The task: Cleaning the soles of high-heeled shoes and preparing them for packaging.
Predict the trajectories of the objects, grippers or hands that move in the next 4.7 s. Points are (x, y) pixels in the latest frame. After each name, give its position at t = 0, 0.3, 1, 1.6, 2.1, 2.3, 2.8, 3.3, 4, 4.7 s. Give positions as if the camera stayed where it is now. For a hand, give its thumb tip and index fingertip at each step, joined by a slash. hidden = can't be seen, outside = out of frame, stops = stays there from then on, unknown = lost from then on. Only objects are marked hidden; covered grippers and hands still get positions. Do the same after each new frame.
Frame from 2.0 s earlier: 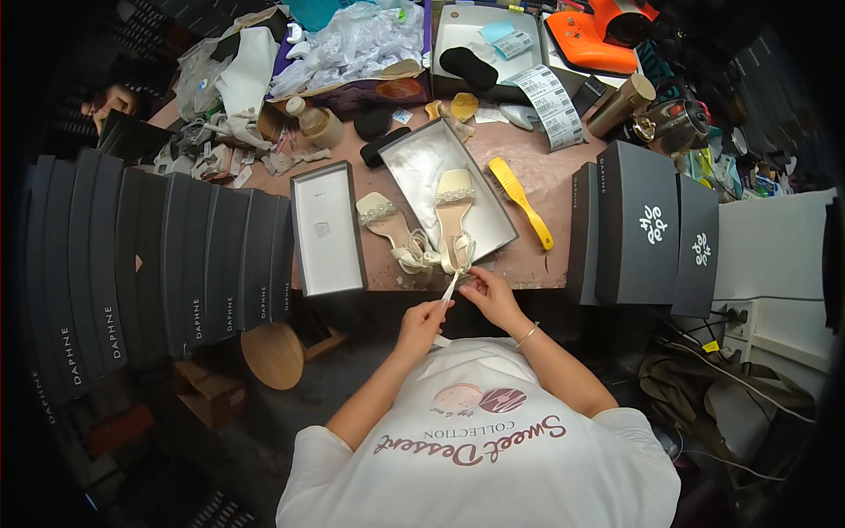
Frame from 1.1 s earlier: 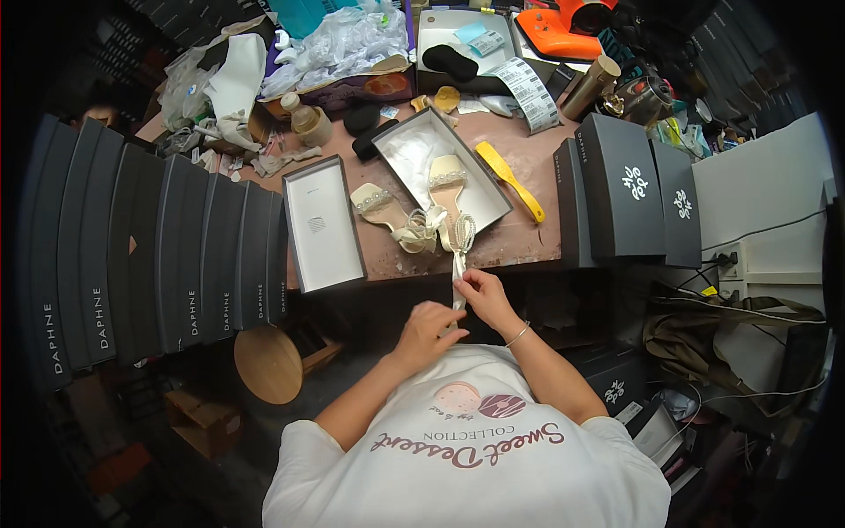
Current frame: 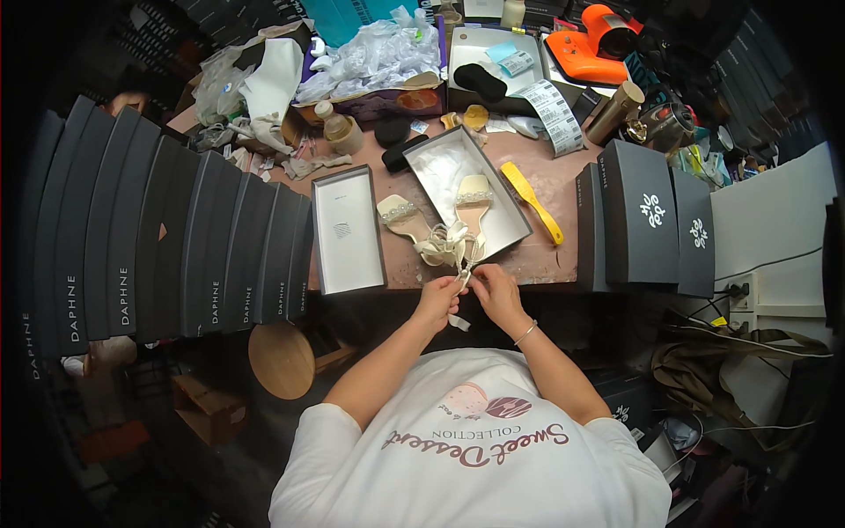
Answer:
cream high-heeled sandal: (471, 222) (472, 225) (475, 215) (475, 214) (474, 219) (475, 219) (479, 205) stops
left hand: (463, 282)/(465, 284) (460, 281)/(466, 281) (485, 262)/(486, 269) (468, 255)/(462, 254) (460, 267)/(462, 257) (461, 262)/(460, 259) (487, 228)/(497, 234) (492, 258)/(497, 244) (492, 263)/(492, 260) (484, 255)/(488, 247)
right hand: (473, 280)/(478, 275) (469, 287)/(470, 280) (523, 271)/(524, 257) (511, 273)/(514, 272) (501, 262)/(496, 272) (508, 253)/(505, 266) (507, 274)/(500, 270) (491, 250)/(493, 244) (502, 252)/(503, 247) (493, 260)/(494, 253)

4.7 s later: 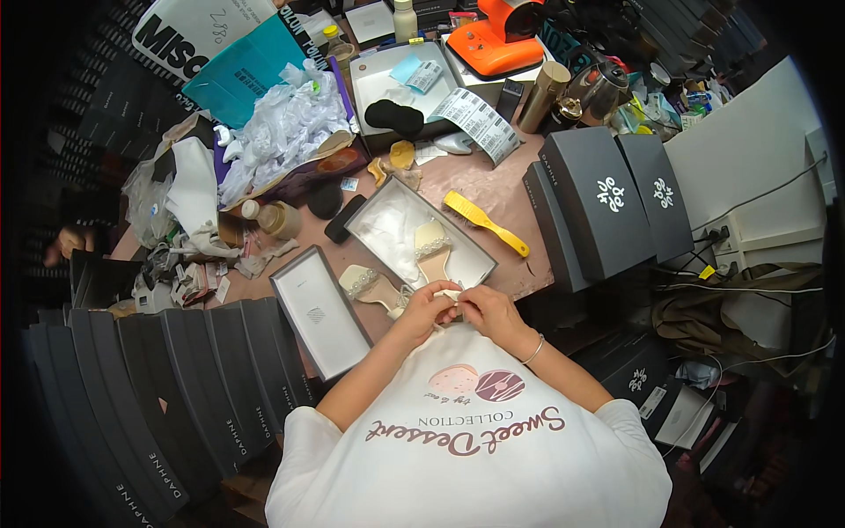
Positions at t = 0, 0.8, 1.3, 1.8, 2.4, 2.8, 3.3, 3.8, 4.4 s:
right hand: (466, 305)/(465, 298) (470, 300)/(468, 287) (471, 291)/(471, 286) (466, 300)/(467, 295) (471, 298)/(463, 275) (465, 300)/(462, 283) (467, 296)/(467, 297) stops

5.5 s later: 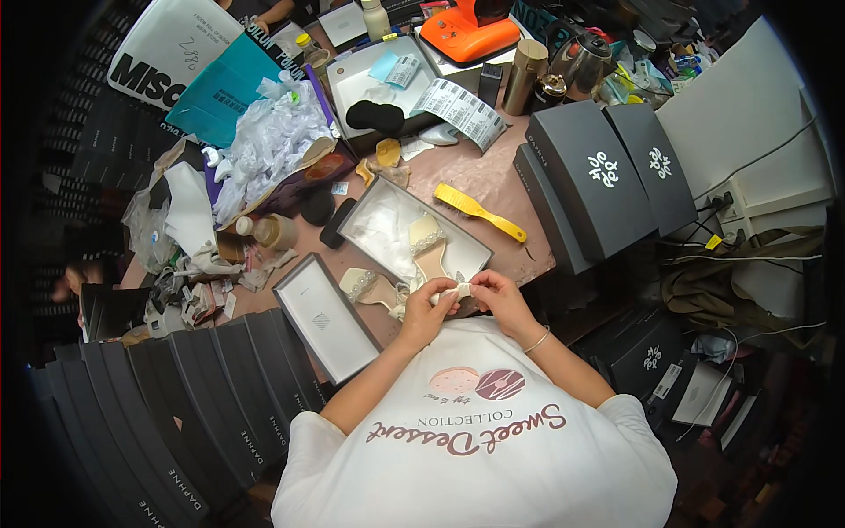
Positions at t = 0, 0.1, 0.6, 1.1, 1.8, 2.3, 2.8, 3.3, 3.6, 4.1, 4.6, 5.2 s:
cream high-heeled sandal: (430, 256) (431, 256) (431, 256) (430, 254) (430, 255) (428, 254) (430, 258) (432, 259) (439, 250) (490, 229) (435, 255) (399, 258)
cream high-heeled sandal: (375, 290) (375, 290) (375, 290) (375, 290) (375, 290) (375, 290) (375, 290) (375, 290) (375, 290) (374, 293) (345, 300) (322, 282)
left hand: (452, 293)/(455, 284) (452, 291)/(455, 285) (444, 286)/(445, 287) (448, 301)/(441, 279) (463, 296)/(461, 289) (447, 298)/(449, 284) (447, 299)/(448, 293) (374, 279)/(367, 263) (343, 320)/(340, 311) (396, 303)/(389, 283) (327, 289)/(333, 270) (313, 281)/(322, 261)
right hand: (471, 288)/(469, 286) (474, 284)/(472, 284) (487, 280)/(486, 281) (499, 296)/(499, 293) (481, 294)/(480, 300) (471, 290)/(466, 267) (477, 295)/(477, 299) (438, 280)/(441, 251) (440, 283)/(434, 258) (503, 238)/(474, 221) (476, 254)/(434, 248) (401, 289)/(386, 245)

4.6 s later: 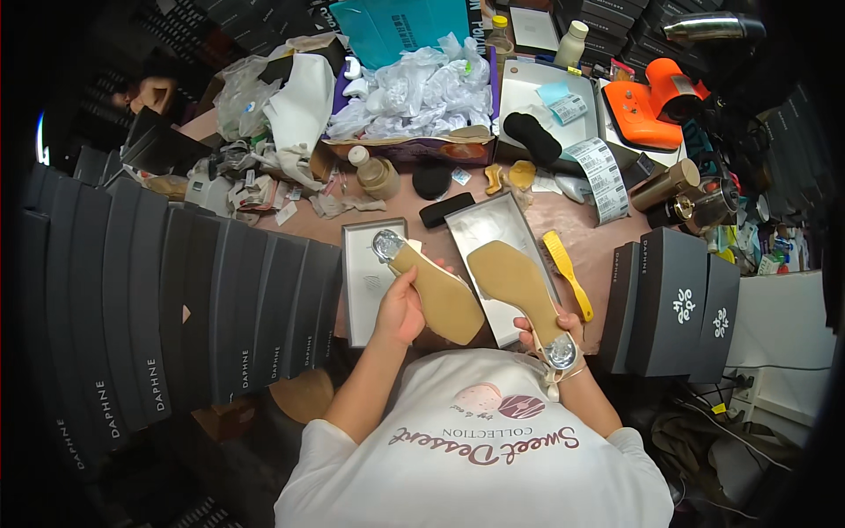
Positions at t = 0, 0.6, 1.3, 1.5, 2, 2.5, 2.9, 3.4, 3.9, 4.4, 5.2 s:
cream high-heeled sandal: (522, 293) (493, 278) stops
cream high-heeled sandal: (432, 290) (426, 265) (443, 330) (445, 336) (452, 331) (425, 355) (409, 355) (416, 334) (372, 312) (398, 336) (404, 327)
small yellowish cleaning pad: (522, 174) (522, 174) (522, 174) (523, 181) (538, 203) (496, 175) (507, 163) (428, 198) (370, 149) (477, 161) (401, 310)
clear plastic bottle with white cap: (371, 170) (371, 170) (371, 170) (371, 170) (371, 170) (371, 170) (371, 170) (371, 170) (370, 167) (435, 152) (371, 168)
left hand: (414, 267)/(427, 251) (410, 255)/(425, 240) (441, 299)/(481, 308) (440, 306)/(470, 314) (436, 303)/(467, 308) (425, 324)/(451, 319) (403, 318)/(430, 317) (407, 303)/(445, 300) (354, 293)/(394, 274) (384, 302)/(420, 291) (392, 290)/(429, 281)
right hand: (563, 317)/(528, 288) (488, 311)/(490, 260) (515, 222)/(512, 218) (533, 195)/(529, 186) (547, 207)/(543, 200) (488, 185)/(503, 178) (512, 167)/(506, 160) (424, 200)/(420, 193) (376, 168)/(357, 150) (472, 142)/(481, 130) (422, 314)/(415, 295)

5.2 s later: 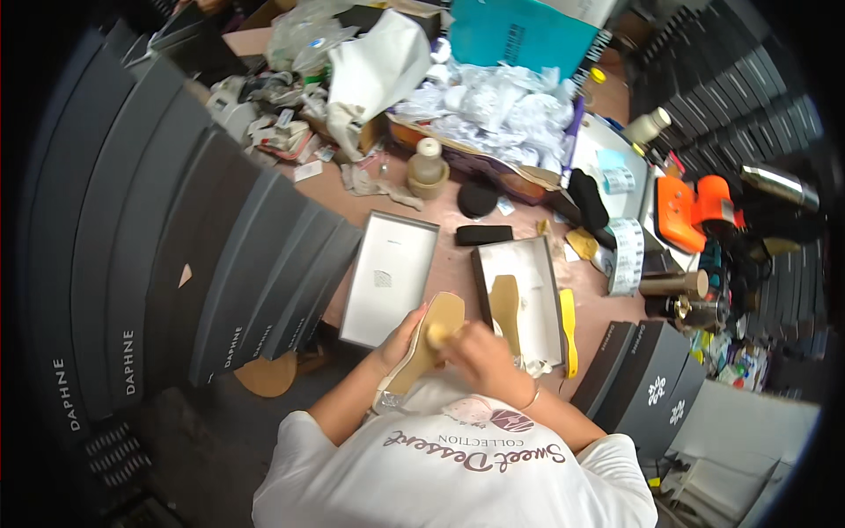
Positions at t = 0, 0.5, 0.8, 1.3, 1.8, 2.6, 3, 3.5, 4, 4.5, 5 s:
cream high-heeled sandal: (422, 346) (425, 351) (414, 351) (413, 348) (416, 355) (407, 351) (409, 337) (425, 341) (416, 346) (440, 343) (436, 342)
small yellowish cleaning pad: (437, 334) (444, 345) (438, 349) hidden hidden (453, 359) (454, 329) (431, 381) (447, 348) (466, 334) (482, 353)
left hand: (419, 303)/(454, 304) (432, 310)/(470, 318) (417, 314)/(461, 320) (421, 314)/(449, 302) (410, 310)/(458, 316) (417, 312)/(448, 298) (422, 293)/(454, 285) (422, 294)/(458, 300) (409, 296)/(450, 296) (437, 299)/(479, 299) (448, 301)/(483, 292)
right hand: (450, 341)/(451, 321) (444, 347)/(451, 336) (441, 343)/(454, 341) (448, 351)/(461, 349) (442, 319)/(454, 318) (437, 361)/(453, 353) (445, 335)/(457, 325) (435, 387)/(430, 376) (435, 368)/(444, 363) (463, 329)/(473, 327) (467, 353)/(480, 352)

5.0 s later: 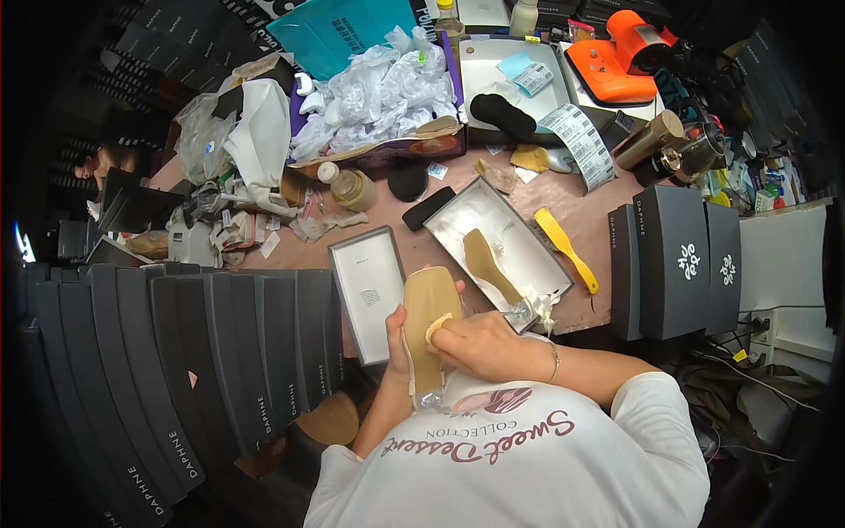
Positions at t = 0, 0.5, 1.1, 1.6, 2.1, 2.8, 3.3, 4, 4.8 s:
cream high-heeled sandal: (492, 272) (492, 272) (492, 272) (494, 255) (390, 315) (404, 328) (400, 341) (399, 346) (433, 351)
cream high-heeled sandal: (428, 330) (424, 331) (383, 311) (355, 283) stops
small yellowish cleaning pad: (437, 329) (446, 332) (493, 224) (500, 278) (461, 280) (326, 168) (350, 144) (333, 163) (413, 291)
left hand: (399, 294)/(437, 265) (396, 306)/(433, 271) (354, 278)/(381, 249) (390, 261)/(393, 243) (352, 265)/(389, 246) (371, 300)/(402, 274) (360, 313)/(392, 284) (359, 319)/(387, 291) (399, 300)/(428, 279)
right hand: (440, 332)/(450, 324) (447, 344)/(453, 339) (484, 241)/(488, 234) (496, 286)/(498, 285) (463, 263)/(452, 265) (335, 179)/(322, 168) (362, 160)/(350, 138) (340, 173)/(331, 162) (425, 344)/(418, 335)

